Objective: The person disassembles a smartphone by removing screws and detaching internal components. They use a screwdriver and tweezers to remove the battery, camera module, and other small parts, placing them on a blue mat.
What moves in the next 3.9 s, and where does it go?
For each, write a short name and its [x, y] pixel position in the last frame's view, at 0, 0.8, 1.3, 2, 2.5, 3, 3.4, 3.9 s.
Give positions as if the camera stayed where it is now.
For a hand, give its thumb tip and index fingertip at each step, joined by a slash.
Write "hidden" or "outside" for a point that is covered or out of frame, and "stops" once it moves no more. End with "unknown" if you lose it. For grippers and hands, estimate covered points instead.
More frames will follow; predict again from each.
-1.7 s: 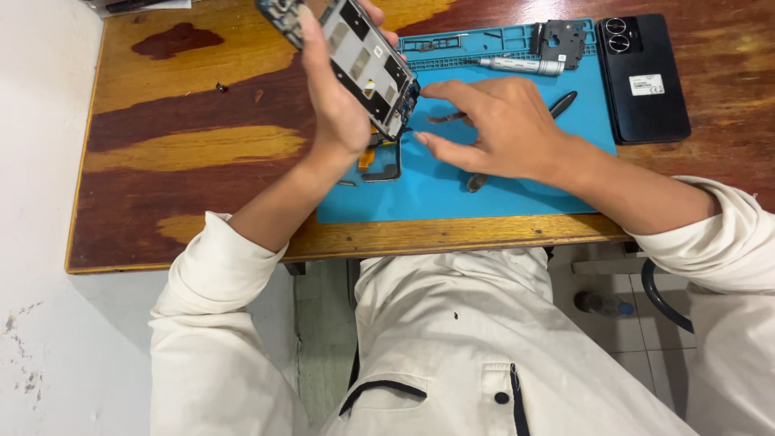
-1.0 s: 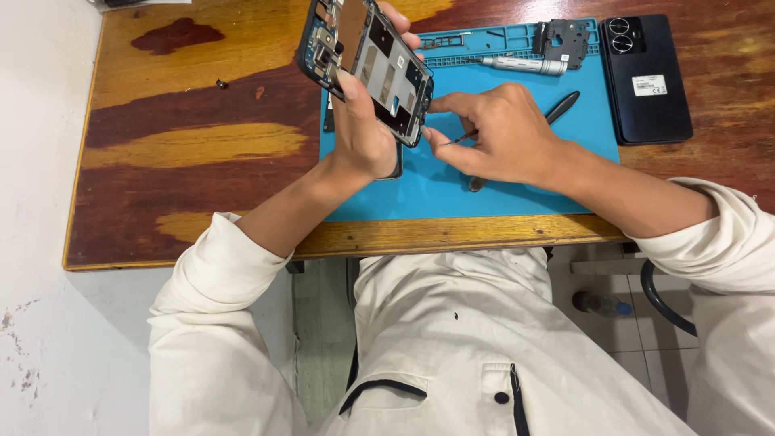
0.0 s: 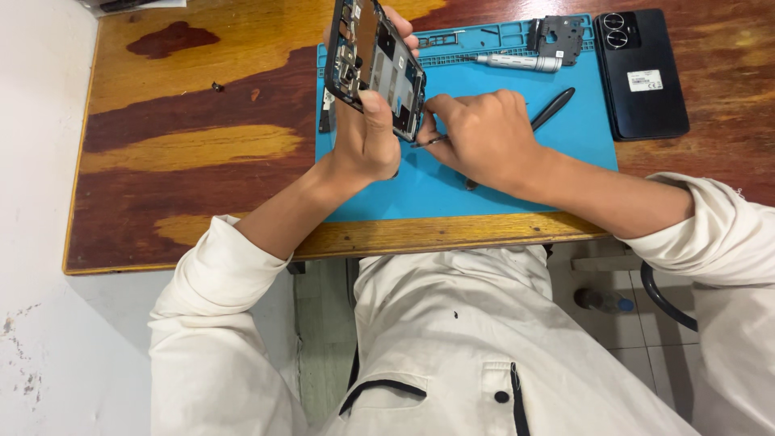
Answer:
metal pry tool: [440, 138] [465, 137] [484, 129] [489, 126] [512, 98] [498, 115] stops
small circuit board: [419, 111] [411, 115] [411, 120] [413, 131] [419, 146] [416, 146] [415, 141] [406, 138]
left hand: [369, 104]/[391, 26] [293, 10]/[394, 28] [311, 10]/[395, 46] [315, 12]/[414, 45] [317, 6]/[428, 29] [302, 2]/[419, 38] [304, 8]/[422, 38] outside/[406, 28]
right hand: [427, 136]/[437, 122] [420, 131]/[445, 115] [428, 132]/[425, 115] [435, 115]/[434, 109] [460, 76]/[472, 81] [448, 102]/[462, 99] [440, 124]/[450, 120] [444, 107]/[457, 111]

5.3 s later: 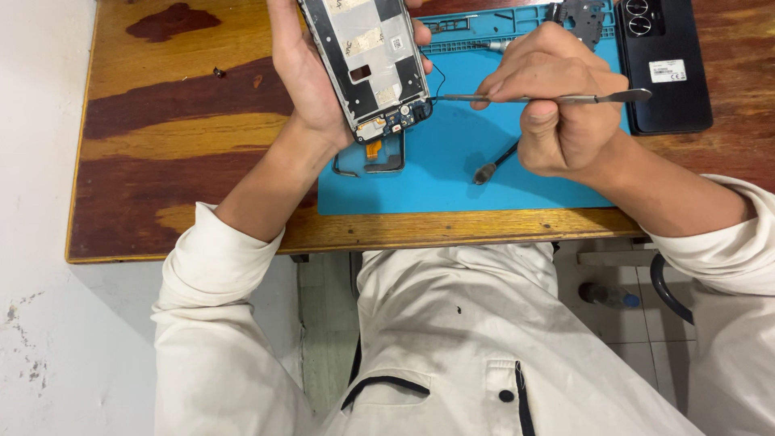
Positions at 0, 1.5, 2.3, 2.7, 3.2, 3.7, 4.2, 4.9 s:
opened smartphone chassis: [361, 44] [370, 46] [378, 49] [378, 48] [377, 50] [383, 55] [393, 56] [455, 59]
metal pry tool: [545, 98] [561, 71] [469, 117] [471, 117] [472, 128] [473, 131] [468, 140] [457, 153]
small circuit board: [408, 115] [412, 114] [414, 119] [414, 118] [408, 121] [411, 129] [407, 139] hidden
left hand: outside outside outside/[408, 2] outside/[408, 2] outside/[408, 0] outside/[418, 1] [327, 10]/[427, 36] [438, 74]/[466, 28]
right hand: [527, 115]/[504, 89] [542, 72]/[506, 62] [440, 136]/[437, 114] [439, 138]/[436, 109] [438, 143]/[429, 120] [435, 150]/[426, 124] [431, 165]/[417, 130] [454, 167]/[420, 149]

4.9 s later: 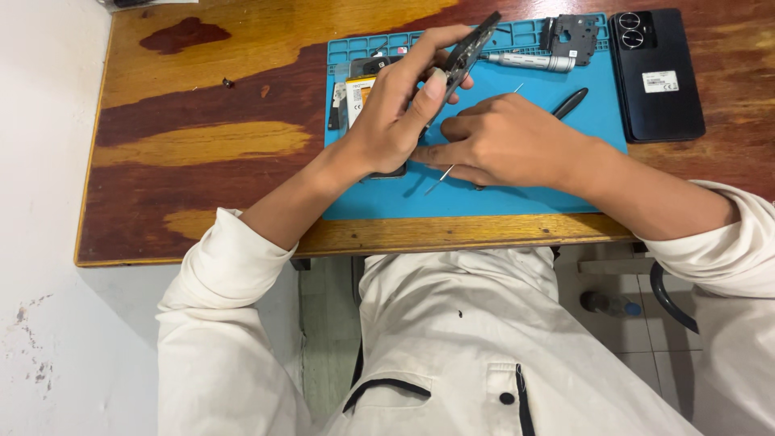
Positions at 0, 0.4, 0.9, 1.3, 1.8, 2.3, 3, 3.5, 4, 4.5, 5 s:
opened smartphone chassis: [455, 70] [432, 69] [428, 73] [414, 67] [371, 43] [376, 48] [379, 46] [370, 76] [406, 119] stops
metal pry tool: [458, 160] [450, 165] [444, 169] [447, 154] [477, 99] [487, 64] [502, 93] stops
black cleaning brush: [562, 111] [562, 111] [562, 111] [562, 111] [562, 111] [562, 111] [562, 111] [562, 111] [520, 123] [518, 111] [517, 97]
small circuit board: hidden hidden [416, 143] [418, 133] [470, 132] [465, 136] stops
left hand: [439, 84]/[466, 41] [415, 55]/[457, 25] [413, 50]/[454, 25] [382, 29]/[441, 37] outside/[398, 3] outside/[398, 5] outside/[362, 7] [343, 23]/[349, 5] [427, 124]/[427, 105] [425, 164]/[438, 147] [427, 163]/[440, 142]
right hand: [454, 174]/[422, 157] [450, 169]/[410, 152] [457, 169]/[422, 158] [453, 147]/[437, 137] [463, 125]/[455, 118] [486, 76]/[476, 60] [495, 68]/[491, 43] [544, 95]/[541, 78] [529, 126]/[518, 122] [518, 109]/[540, 118] [533, 95]/[528, 97]

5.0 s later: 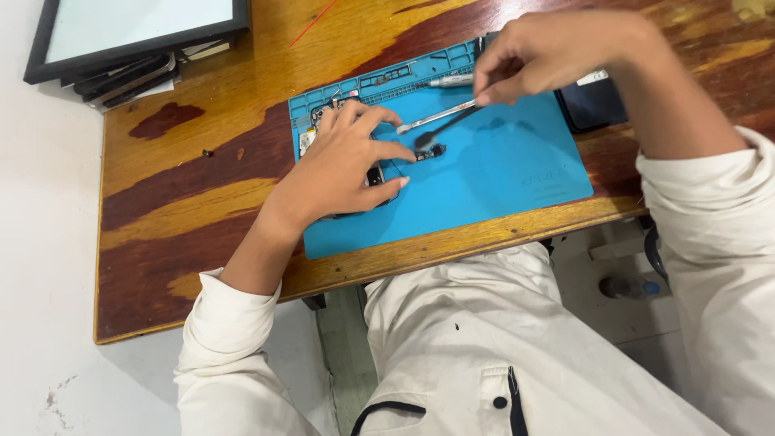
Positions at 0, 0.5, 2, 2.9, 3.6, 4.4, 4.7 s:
black cleaning brush: [467, 111] [469, 117] [461, 112] [483, 111] [482, 78] [470, 109] [485, 103]
left hand: [401, 187]/[409, 165] [408, 188]/[410, 165] [409, 191]/[415, 165] [409, 191]/[415, 166] [420, 175]/[414, 161] stops
right hand: [487, 105]/[485, 107] [487, 111]/[475, 112] [480, 105]/[480, 108] [497, 107]/[506, 103] [498, 69]/[499, 69] [490, 104]/[484, 103] [498, 97]/[503, 86]

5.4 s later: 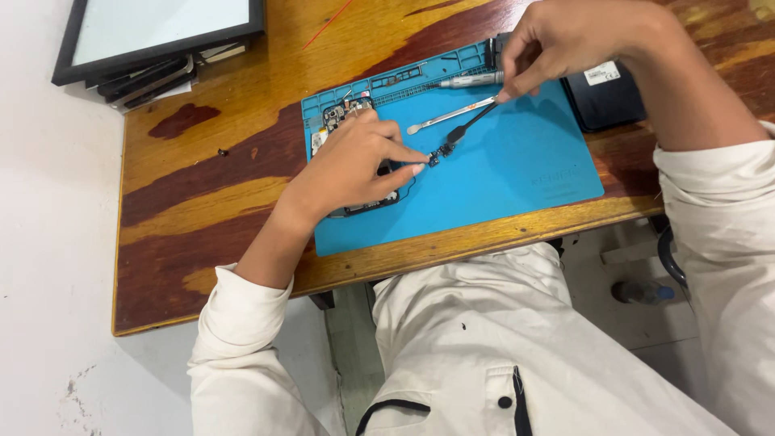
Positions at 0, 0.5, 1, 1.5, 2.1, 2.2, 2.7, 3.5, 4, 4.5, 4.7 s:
black cleaning brush: [490, 107] [484, 131] [488, 123] [498, 125] [504, 113] [495, 117] [481, 113] [481, 138] [479, 145] [487, 147] [478, 142]
left hand: [416, 173]/[424, 161] [416, 171]/[425, 163] [417, 173]/[426, 163] [419, 173]/[429, 162] [429, 192]/[431, 177] [427, 174]/[418, 155] [425, 178]/[425, 146] [420, 180]/[426, 156] [419, 175]/[426, 156] stops
right hand: [502, 105]/[513, 99] [490, 128]/[514, 125] [501, 119]/[508, 116] [508, 124]/[526, 116] [514, 110]/[530, 106] [506, 114]/[526, 110] [490, 113]/[506, 113] [494, 139]/[510, 137] [491, 146]/[520, 139] [498, 148]/[536, 128] [488, 144]/[527, 127]

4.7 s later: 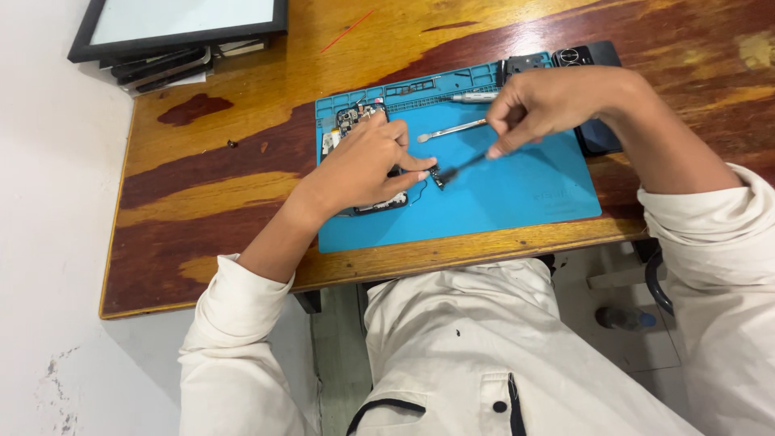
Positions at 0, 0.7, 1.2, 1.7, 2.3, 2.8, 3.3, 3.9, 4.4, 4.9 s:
black cleaning brush: [482, 156] [481, 139] [482, 144] [498, 145] [473, 120] [467, 128] [466, 130] [483, 158] [484, 151] [473, 153]
left hand: [421, 182]/[433, 168] [421, 183]/[431, 175] [424, 182]/[438, 174] [425, 187]/[436, 176] [429, 195]/[425, 179] [428, 201]/[425, 191] [430, 205]/[435, 182] [427, 203]/[433, 183] stops
right hand: [491, 160]/[530, 147] [480, 133]/[520, 138] [490, 128]/[499, 132] [504, 133]/[517, 137] [490, 113]/[494, 113] [474, 123]/[513, 126] [474, 130]/[508, 133] [493, 155]/[527, 155] [493, 148]/[518, 142] [482, 151]/[503, 149]

